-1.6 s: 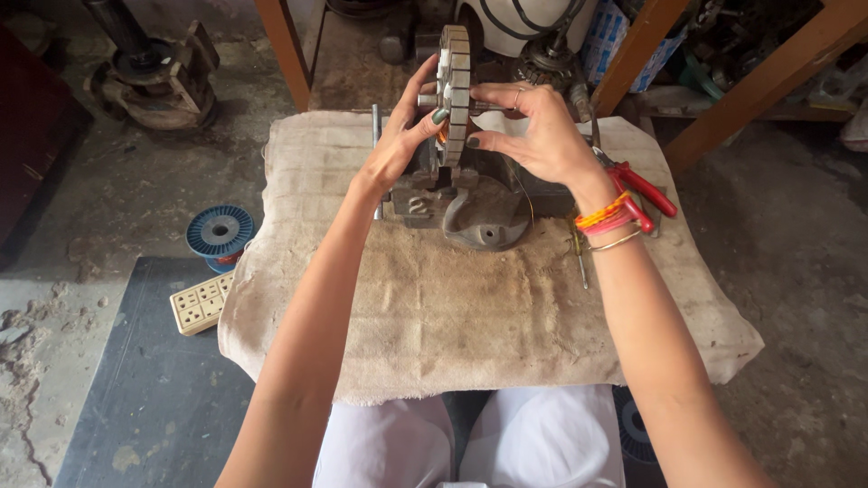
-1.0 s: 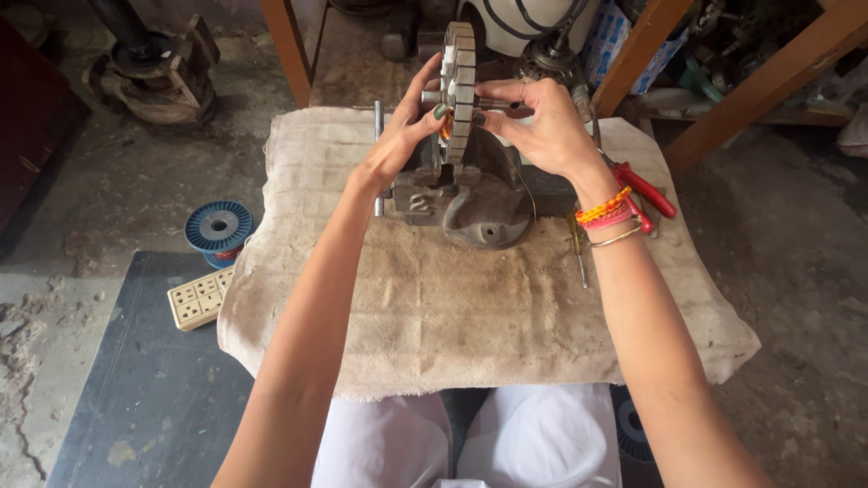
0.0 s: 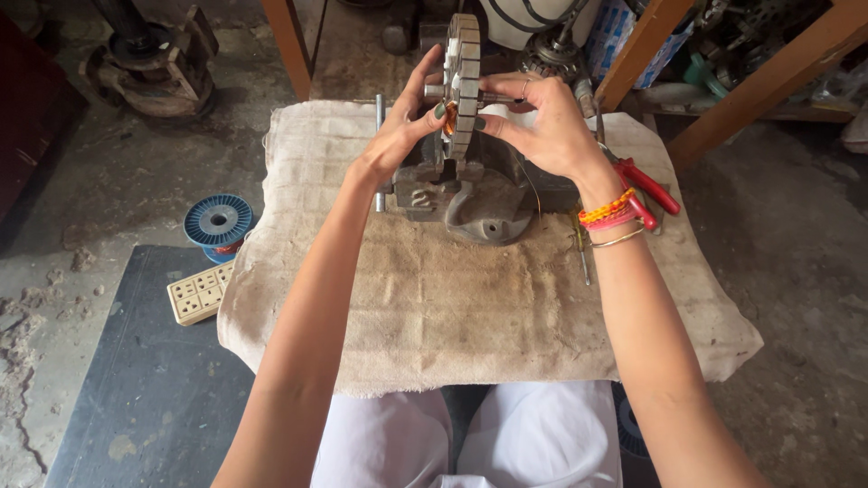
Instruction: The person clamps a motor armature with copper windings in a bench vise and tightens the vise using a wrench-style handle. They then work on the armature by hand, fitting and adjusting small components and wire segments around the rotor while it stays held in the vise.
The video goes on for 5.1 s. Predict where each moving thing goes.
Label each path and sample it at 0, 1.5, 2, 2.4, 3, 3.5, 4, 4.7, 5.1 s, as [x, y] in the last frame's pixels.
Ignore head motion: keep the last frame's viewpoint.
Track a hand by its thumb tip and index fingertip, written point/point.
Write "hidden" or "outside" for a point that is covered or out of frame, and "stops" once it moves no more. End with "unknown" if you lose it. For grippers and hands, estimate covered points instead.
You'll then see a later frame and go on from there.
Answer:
thin copper wire strand: [526, 176] [529, 176] [534, 183] [534, 184] [541, 184] [540, 184] [541, 187] [484, 124] [488, 106]
left hand: [447, 118]/[435, 44] [454, 76]/[436, 38] [448, 81]/[433, 33] [452, 87]/[431, 37] [457, 99]/[432, 32] [458, 96]/[429, 31] [456, 80]/[430, 33] [443, 143]/[426, 73] [469, 156]/[449, 79]
right hand: [481, 124]/[480, 88] [491, 73]/[490, 98] [486, 83]/[483, 93] [483, 82]/[480, 86] [483, 107]/[482, 86] [479, 103]/[480, 88] [480, 90]/[477, 91] [490, 123]/[486, 87] [506, 116]/[494, 96]

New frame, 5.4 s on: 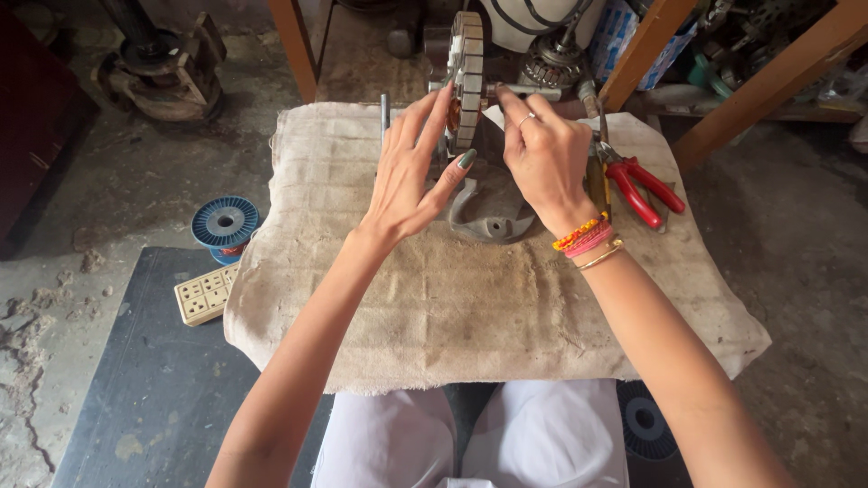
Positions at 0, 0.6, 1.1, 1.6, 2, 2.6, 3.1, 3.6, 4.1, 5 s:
thin copper wire strand: [494, 92] [488, 89] [488, 107] [497, 145] [501, 169] [438, 100] [423, 98] [394, 95] [432, 78] [503, 90]
left hand: [469, 162]/[444, 85] [452, 157]/[443, 92] [461, 152]/[434, 80] [478, 158]/[489, 129] [475, 155]/[486, 139] [415, 105]/[419, 97] [394, 95]/[392, 91] [396, 92]/[394, 81] [404, 78]/[399, 79] [434, 82]/[424, 81]
right hand: [514, 113]/[499, 89] [515, 96]/[493, 79] [522, 119]/[496, 101] [514, 169]/[504, 157] [527, 143]/[491, 119] [496, 113]/[496, 107] [501, 92]/[497, 89] [401, 109]/[399, 51] [475, 70]/[463, 63] [536, 86]/[521, 80]

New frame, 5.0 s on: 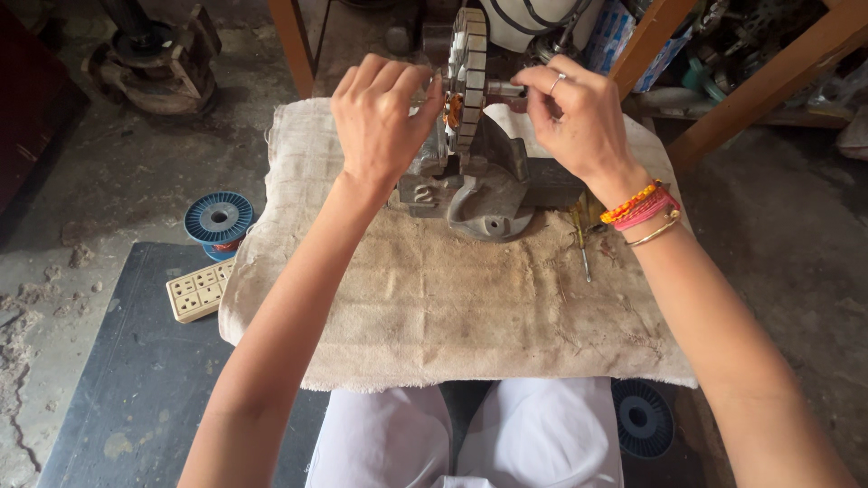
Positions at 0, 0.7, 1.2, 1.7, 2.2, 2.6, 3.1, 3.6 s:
thin copper wire strand: [502, 89] [504, 112] [494, 127] [493, 153] [495, 158] [478, 119] [447, 94] [436, 93]
left hand: [432, 79]/[423, 79] [430, 91]/[443, 66] [441, 133]/[448, 80] [470, 170]/[487, 126] [462, 159]/[479, 143] [447, 130]/[464, 116] [427, 99]/[433, 84] [407, 98]/[414, 89]
right hand: [534, 85]/[519, 80] [546, 129]/[526, 117] [527, 159]/[508, 140] [521, 175]/[503, 158] [510, 130]/[486, 116] [491, 112]/[492, 107] [488, 100]/[492, 98] [492, 102]/[491, 100]

